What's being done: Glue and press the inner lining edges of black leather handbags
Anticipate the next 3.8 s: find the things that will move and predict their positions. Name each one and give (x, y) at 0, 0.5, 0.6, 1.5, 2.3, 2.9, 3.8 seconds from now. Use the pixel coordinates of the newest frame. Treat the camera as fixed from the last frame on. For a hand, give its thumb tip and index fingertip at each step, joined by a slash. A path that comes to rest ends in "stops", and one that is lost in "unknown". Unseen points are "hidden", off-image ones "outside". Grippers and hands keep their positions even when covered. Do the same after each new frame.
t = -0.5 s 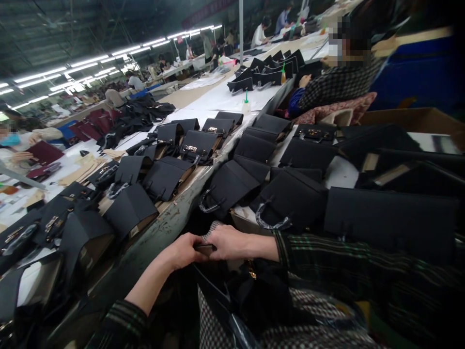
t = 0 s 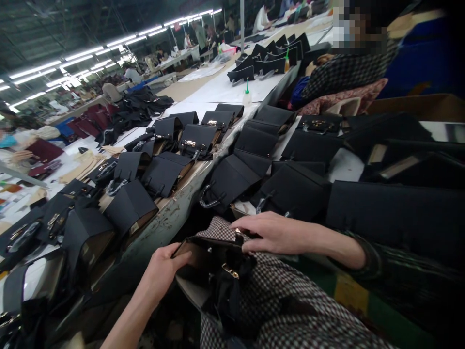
black leather handbag: (217, 281) (225, 269) (226, 274) (226, 275) (225, 274) (226, 281) (230, 295)
left hand: (194, 254)/(197, 257) (205, 278)/(208, 270) (205, 282)/(208, 270) (207, 283)/(213, 272) (208, 280)/(213, 285) (201, 275)/(204, 284) (208, 274)/(206, 278)
right hand: (242, 244)/(229, 231) (265, 269)/(250, 265) (268, 278)/(252, 278) (215, 268)/(215, 261) (214, 266)/(217, 264) (211, 278)/(214, 276) (222, 280)/(208, 278)

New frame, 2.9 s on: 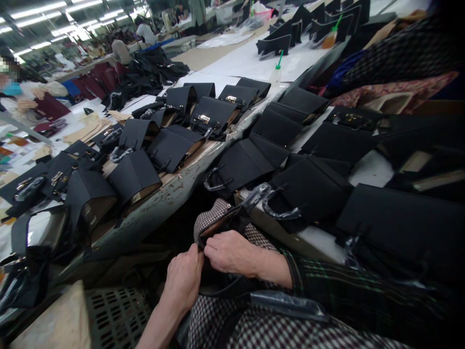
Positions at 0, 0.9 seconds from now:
black leather handbag: (224, 262) (227, 275)
right hand: (210, 257)/(213, 255) (221, 261)/(207, 257)

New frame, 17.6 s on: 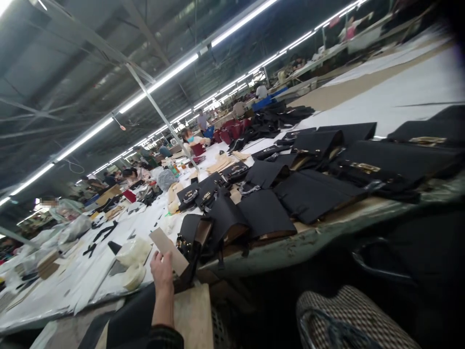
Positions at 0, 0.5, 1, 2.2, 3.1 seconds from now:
tan cardboard strip: hidden (159, 231) (211, 244) outside outside
yellow glue bottle with green nozzle: hidden (167, 241) (238, 259) outside outside

